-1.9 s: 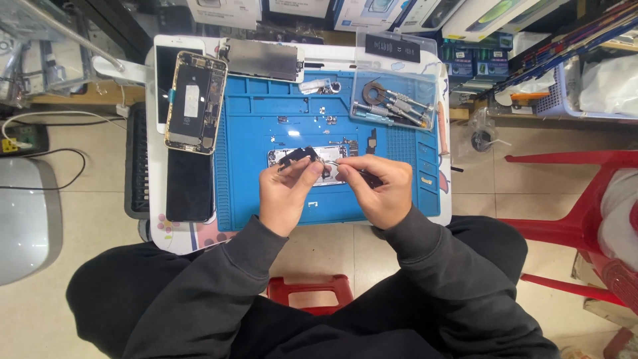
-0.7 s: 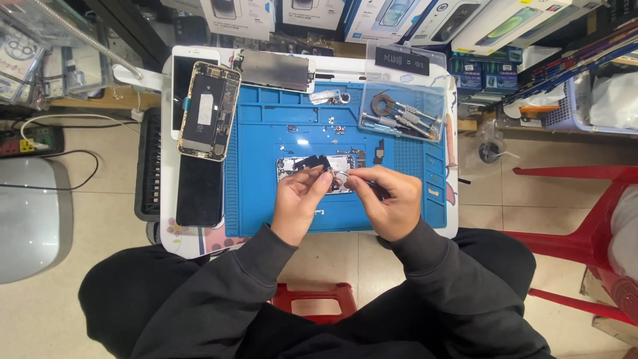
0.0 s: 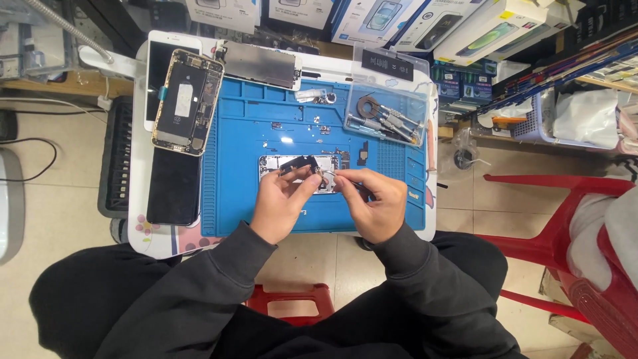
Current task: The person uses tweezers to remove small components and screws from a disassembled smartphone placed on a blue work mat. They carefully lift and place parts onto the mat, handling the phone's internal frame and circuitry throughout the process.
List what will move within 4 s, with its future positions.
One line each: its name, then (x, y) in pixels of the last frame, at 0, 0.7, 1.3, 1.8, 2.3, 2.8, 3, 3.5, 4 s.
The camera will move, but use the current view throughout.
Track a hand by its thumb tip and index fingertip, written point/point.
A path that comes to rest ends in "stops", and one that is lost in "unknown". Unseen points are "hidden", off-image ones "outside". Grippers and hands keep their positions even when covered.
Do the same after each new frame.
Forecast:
black flex cable assembly: (299, 164) (307, 159) (308, 157) (304, 175) (307, 178) (304, 183) (313, 188) (286, 159) hidden
metal tweezers: (351, 183) (352, 185) (354, 187) (356, 192) (359, 194) (355, 196) (361, 195) (398, 168) (409, 161)
left hand: (321, 182)/(317, 174) (326, 182)/(327, 173) (322, 177)/(323, 167) (327, 183)/(330, 178) (327, 187)/(329, 185) (323, 187)/(322, 188) (328, 190)/(330, 189) (303, 159)/(301, 156) (245, 75)/(259, 80)
right hand: (339, 175)/(333, 172) (340, 177)/(334, 176) (339, 179)/(335, 177) (340, 184)/(336, 182) (342, 186)/(337, 182) (340, 190)/(335, 187) (346, 192)/(341, 189) (385, 167)/(382, 163) (396, 156)/(401, 148)

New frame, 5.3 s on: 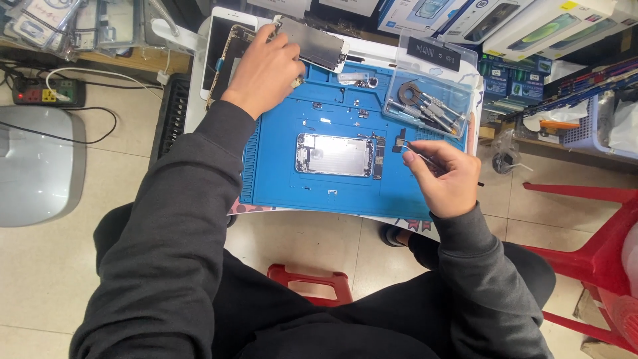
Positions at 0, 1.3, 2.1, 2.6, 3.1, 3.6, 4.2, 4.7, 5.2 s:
black flex cable assembly: (298, 80) (313, 71) (305, 70) stops
metal tweezers: (423, 156) (409, 160) (462, 131) (435, 167) (435, 167) (435, 168) (430, 163) (396, 155) (389, 140)
left hand: (293, 83)/(295, 73) (301, 71)/(312, 45) (318, 164)/(320, 163) (341, 169)/(346, 147) (344, 172)/(349, 152) (338, 173)/(351, 151) (338, 172)/(363, 138) (338, 168)/(352, 144) (338, 166)/(357, 145)
right hand: (407, 152)/(411, 145) (390, 156)/(393, 148) (449, 136)/(456, 113) (431, 144)/(452, 126) (444, 136)/(463, 124) (433, 145)/(443, 153) (459, 146)/(446, 145) (379, 155)/(381, 152) (378, 141)/(379, 140)

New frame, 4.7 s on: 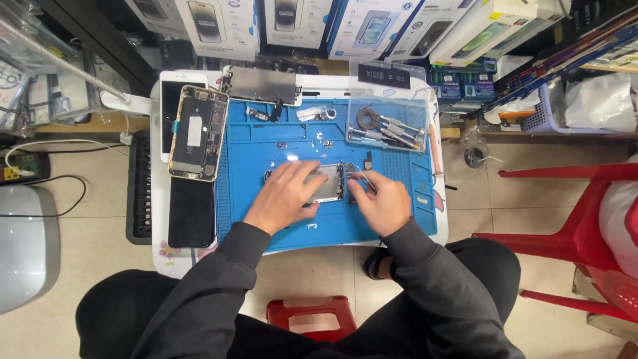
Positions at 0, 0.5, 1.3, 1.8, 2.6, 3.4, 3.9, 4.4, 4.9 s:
metal tweezers: (368, 181) (358, 167) (351, 195) (357, 196) (352, 201) (342, 204) (329, 180) (253, 132) (258, 136)
silver phone housing: (315, 183) (315, 185) (316, 254) (312, 238) (310, 236) (307, 233) (297, 241) (286, 234) (275, 221)
small black phone part: hidden hidden hidden hidden hidden hidden (318, 167) (256, 128) (253, 128)
left hand: (315, 202)/(323, 177) (315, 199)/(329, 177) (337, 230)/(340, 183) (316, 201)/(320, 181) (316, 207)/(322, 193) (312, 201)/(314, 185) (305, 211)/(298, 189) (299, 205)/(294, 184) (284, 194)/(273, 170)
right hand: (352, 184)/(353, 180) (348, 170)/(349, 168) (332, 193)/(327, 199) (343, 191)/(339, 188) (336, 195)/(331, 189) (339, 196)/(334, 195) (329, 168)/(324, 170) (271, 130)/(271, 133) (278, 133)/(275, 129)

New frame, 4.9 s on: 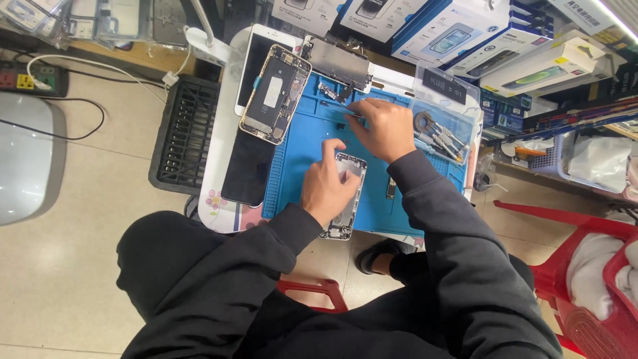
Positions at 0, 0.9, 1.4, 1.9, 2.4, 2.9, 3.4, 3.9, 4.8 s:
metal tweezers: (351, 114) (462, 167) (469, 168) (461, 173) stops
silver phone housing: (345, 197) (371, 171) (374, 167) (376, 166) (377, 163) (370, 158) (366, 158) stops
silver precision screwdriver: (446, 140) (446, 140) (446, 140) (446, 140) (447, 139) (484, 129) (402, 162) (398, 158) (397, 158)
left hand: (348, 174)/(343, 149) (370, 166)/(376, 155) (371, 164)/(380, 159) (366, 162)/(382, 159) (359, 148)/(385, 142) (364, 165)/(382, 141) (365, 165)/(377, 146) stops
right hand: (352, 115)/(351, 110) (447, 164)/(438, 156) (457, 167)/(460, 168) (468, 163)/(471, 163) (459, 145)/(458, 143) (496, 130)/(498, 130) (405, 157)/(408, 157) (399, 152)/(402, 154) (397, 156)/(400, 155)

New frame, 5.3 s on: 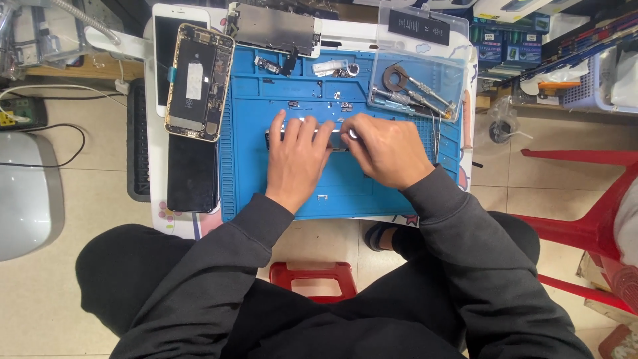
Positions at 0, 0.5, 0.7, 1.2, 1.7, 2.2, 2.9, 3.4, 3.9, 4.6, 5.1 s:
silver precision screwdriver: (348, 137) (342, 133) (343, 132) (342, 131) (342, 134) (337, 133) (335, 138) (334, 137) (334, 138) (336, 137) (360, 137)
right hand: (349, 133)/(347, 132) (346, 127)/(343, 123) (349, 127)/(343, 123) (351, 126)/(345, 124) (352, 127)/(345, 125) (338, 128)/(338, 127) (344, 123)/(332, 113) (345, 129)/(339, 120) (348, 129)/(342, 122) (346, 126)/(338, 119) (377, 114)/(363, 112)

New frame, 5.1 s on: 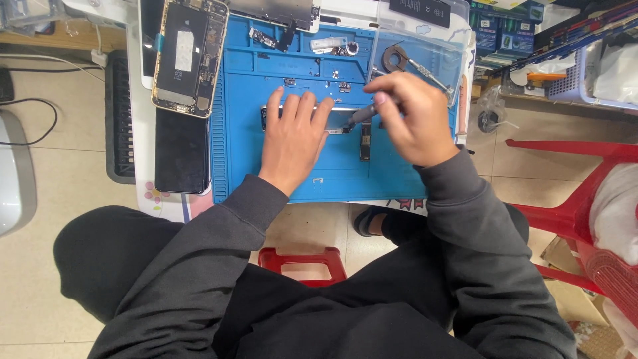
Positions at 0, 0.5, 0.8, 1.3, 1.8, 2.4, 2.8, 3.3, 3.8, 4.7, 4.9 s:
metal tweezers: (434, 122) (434, 122) (434, 122) (434, 122) (442, 129) (395, 161) (378, 151) (376, 146) stops
silver phone housing: (311, 120) (321, 122) stops
silver precision screwdriver: (366, 114) (448, 64) (431, 74) stops
left hand: (320, 130)/(328, 103) (309, 117)/(327, 104) (309, 117)/(330, 107) (313, 119)/(331, 109) (317, 126)/(333, 111) stops
right hand: (381, 91)/(366, 90) (454, 64)/(452, 59) (441, 79)/(441, 72) (444, 83)/(442, 87) (432, 127)/(427, 123) (369, 152)/(363, 147) (354, 143)/(357, 144) (353, 137)/(357, 139) stops

